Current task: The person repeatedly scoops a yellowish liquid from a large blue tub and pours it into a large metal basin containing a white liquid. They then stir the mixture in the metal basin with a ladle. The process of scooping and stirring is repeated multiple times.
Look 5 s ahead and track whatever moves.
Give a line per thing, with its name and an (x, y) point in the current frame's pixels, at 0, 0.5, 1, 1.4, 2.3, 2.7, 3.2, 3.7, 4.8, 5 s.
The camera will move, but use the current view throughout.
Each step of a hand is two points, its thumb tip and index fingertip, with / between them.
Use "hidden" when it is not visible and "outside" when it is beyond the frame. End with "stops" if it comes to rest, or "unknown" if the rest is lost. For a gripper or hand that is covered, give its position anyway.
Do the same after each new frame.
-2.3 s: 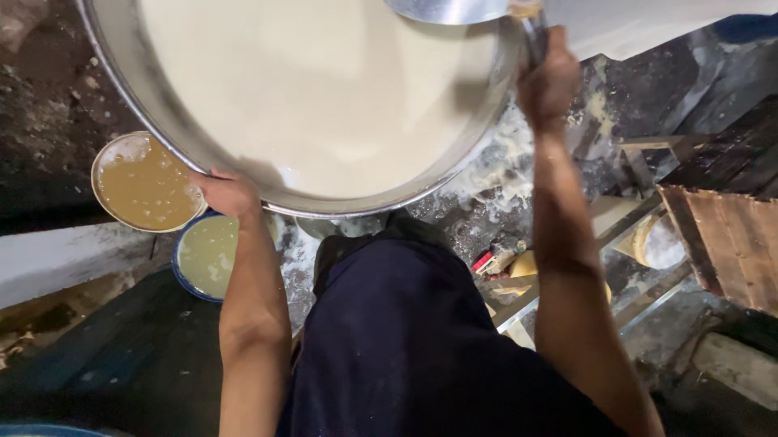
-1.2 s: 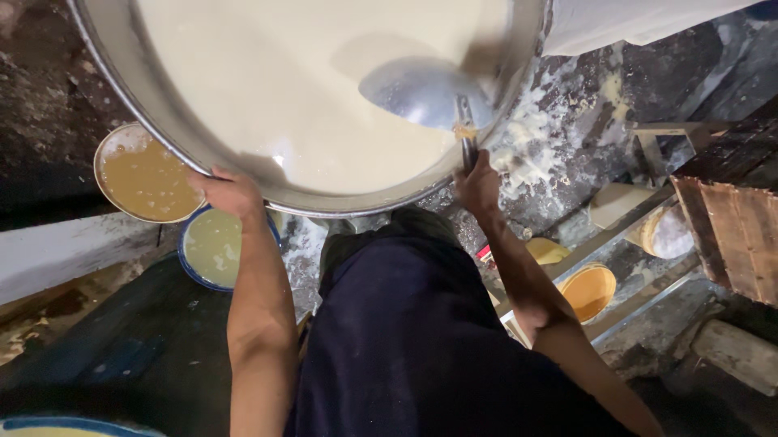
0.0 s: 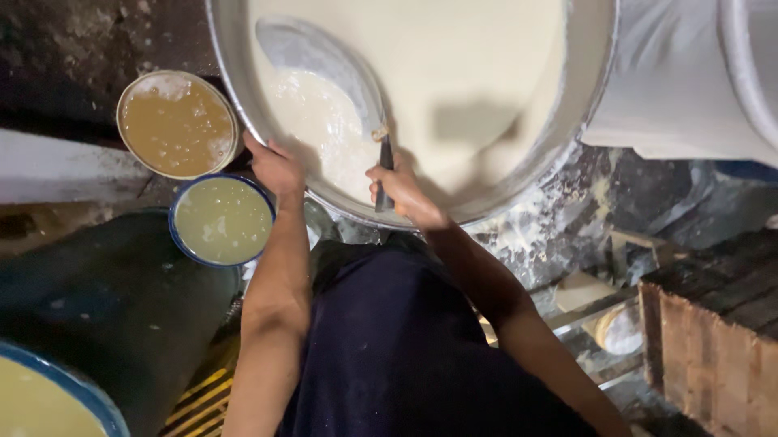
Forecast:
large metal ladle with dark handle: (334, 73) (382, 0) outside outside (309, 75) (309, 122) (335, 170) (389, 199) (542, 175) (562, 166)
left hand: (273, 140)/(243, 127) (269, 146)/(238, 135) (272, 151)/(244, 139) (274, 152)/(246, 143) (269, 160)/(240, 146) (263, 160)/(234, 147) (256, 159)/(230, 148) (256, 153)/(229, 142) (273, 138)/(244, 126) (273, 135)/(252, 129)
right hand: (368, 172)/(379, 164) (369, 86)/(383, 82) (366, 29)/(376, 30) (344, 54)/(353, 54) (338, 157)/(346, 151) (351, 195)/(358, 188) (382, 225)/(391, 210) (437, 249)/(437, 231) (602, 209)/(599, 208) (629, 199)/(625, 203)

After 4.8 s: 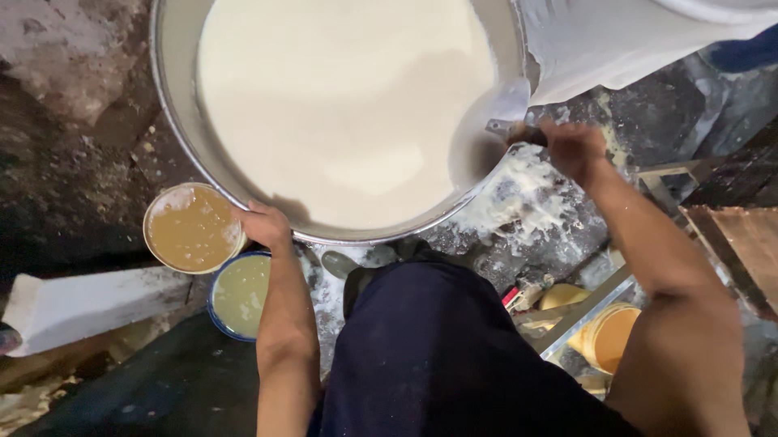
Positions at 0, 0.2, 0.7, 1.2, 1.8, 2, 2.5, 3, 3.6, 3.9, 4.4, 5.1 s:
large metal ladle with dark handle: (489, 131) (499, 115) (550, 89) (653, 144) (557, 115) (484, 129) (420, 156) (398, 182) (96, 277) outside outside outside
left hand: (251, 202)/(224, 202) (251, 200)/(233, 203) (254, 197)/(226, 199) (258, 189)/(230, 190) (271, 232)/(255, 225) (319, 323)/(313, 334) (360, 361)/(358, 368) (308, 379)/(301, 381) outside outside outside outside
right hand: (552, 134)/(552, 135) (569, 114)/(570, 119) (646, 104)/(642, 96) (672, 225)/(686, 222) (502, 222)/(500, 218) (487, 227)/(486, 227) (455, 242)/(451, 238) (434, 265)/(435, 260) (210, 331)/(210, 327) (117, 371)/(113, 364) (208, 414)/(211, 410) (161, 431)/(163, 425)

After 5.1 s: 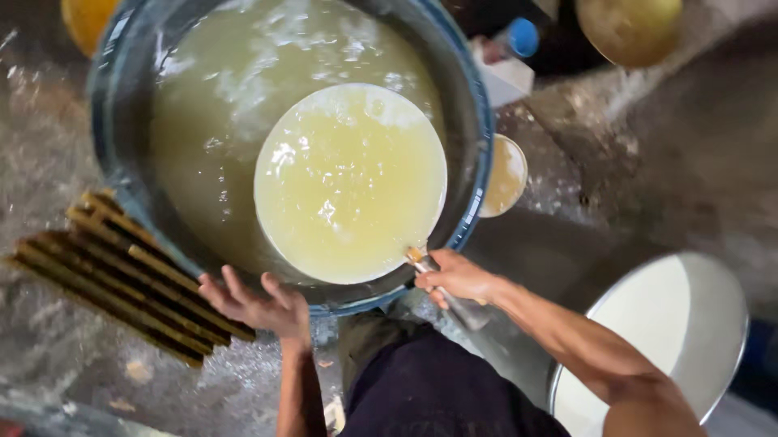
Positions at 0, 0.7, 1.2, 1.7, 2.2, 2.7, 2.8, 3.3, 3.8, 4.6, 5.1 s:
large metal ladle with dark handle: (353, 185) (622, 342) (711, 431) (736, 424) (737, 432) outside outside outside outside outside outside
left hand: (264, 276)/(223, 269) (295, 331)/(274, 322) (442, 323)/(428, 303) (604, 367)/(616, 331) (612, 355)/(623, 323) (613, 357)/(627, 323) (614, 362)/(631, 329) (621, 383)/(640, 343) (618, 372)/(637, 334) (625, 376)/(638, 336) (616, 368)/(639, 336)
right hand: (418, 284)/(422, 281) outside outside (658, 432)/(655, 434) (671, 432)/(668, 433) outside outside outside outside outside (722, 408)/(745, 421)

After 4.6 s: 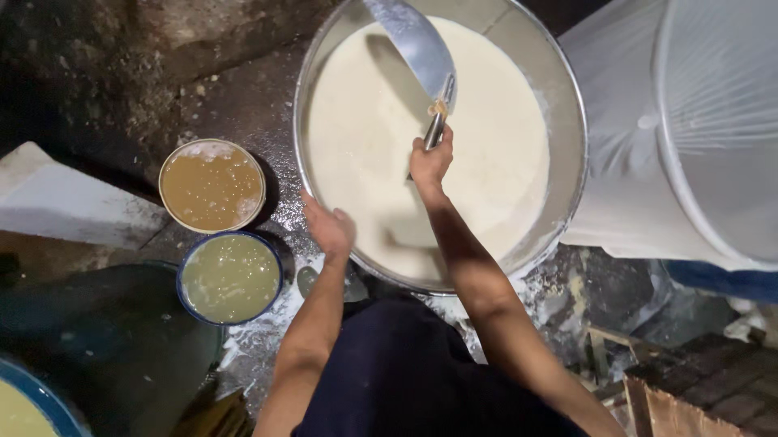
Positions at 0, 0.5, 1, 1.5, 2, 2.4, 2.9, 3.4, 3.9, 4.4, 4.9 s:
large metal ladle with dark handle: (419, 49) (401, 53) (371, 109) (387, 172) (433, 217) (471, 241) (528, 243) (583, 211) (555, 168) (520, 209) (440, 228)
left hand: (335, 211)/(296, 192) (330, 214)/(292, 194) (326, 217)/(289, 197) (320, 216)/(283, 194) (323, 212)/(284, 192) (324, 212)/(287, 192) (325, 214)/(288, 190) (321, 212)/(286, 188) (320, 213)/(291, 186) (324, 216)/(293, 190) (320, 220)/(287, 199)
right hand: (420, 140)/(441, 124) (408, 129)/(426, 113) (404, 178)/(417, 156) (424, 233)/(435, 209) (467, 275)/(476, 252) (508, 295)/(512, 274) (568, 284)/(568, 272) (627, 263)/(627, 256) (574, 223)/(587, 208) (529, 270)/(546, 258) (465, 297)/(478, 281)

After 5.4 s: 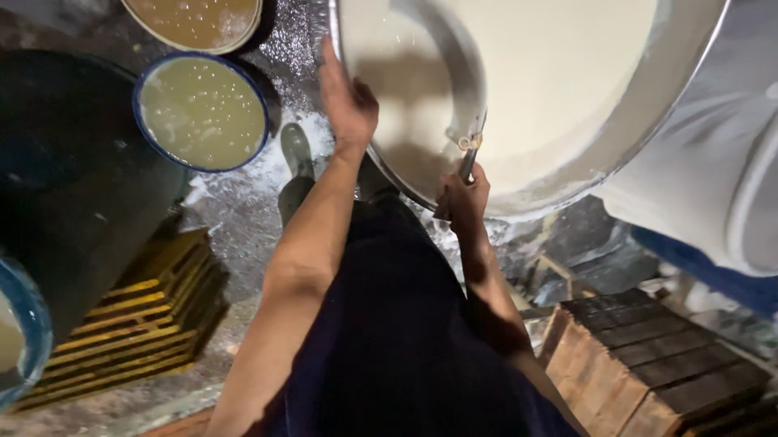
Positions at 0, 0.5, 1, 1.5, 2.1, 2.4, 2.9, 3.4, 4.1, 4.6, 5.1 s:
large metal ladle with dark handle: (450, 67) outside outside outside outside (426, 13) (435, 92) (476, 142) (535, 178) (594, 178) (637, 87)
left hand: (351, 86)/(322, 38) (348, 84)/(322, 43) (354, 85)/(329, 38) (346, 84)/(322, 42) (348, 62)/(312, 18) (344, 44)/(313, 10) (340, 39)/(306, 9) (341, 46)/(306, 6) (349, 55)/(317, 8) (356, 60)/(320, 12) (353, 60)/(314, 16)
right hand: (449, 176)/(456, 162) (441, 87)/(447, 78) outside/(530, 0) (466, 10)/(481, 9) (416, 75)/(445, 52) (423, 110)/(444, 86) (443, 164)/(461, 134) (489, 199)/(499, 158) (551, 238)/(562, 211) (628, 257)/(630, 234) (584, 164)/(613, 162)

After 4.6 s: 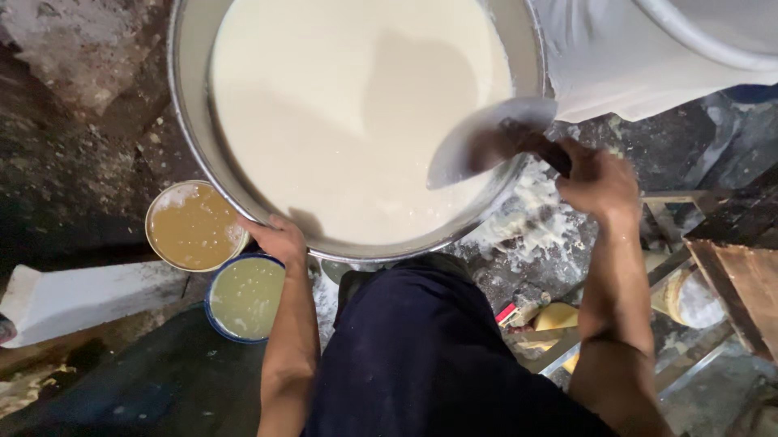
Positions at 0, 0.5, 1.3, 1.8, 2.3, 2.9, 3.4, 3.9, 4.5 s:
large metal ladle with dark handle: (489, 142) (464, 61) (440, 115) (397, 126) (340, 140) (320, 164) (361, 186) (411, 198) (474, 197)
left hand: (274, 219)/(230, 215) (273, 220)/(229, 220) (275, 222)/(233, 224) (274, 224)/(233, 225) (273, 222)/(233, 220) (267, 210)/(244, 208) stops
right hand: (573, 170)/(560, 151) (489, 133)/(506, 113) (451, 178)/(466, 169) (418, 190)/(426, 182) (375, 194)/(385, 179) (364, 209)/(368, 185) (409, 225)/(405, 197) (465, 225)/(452, 206) (533, 223)/(518, 205)

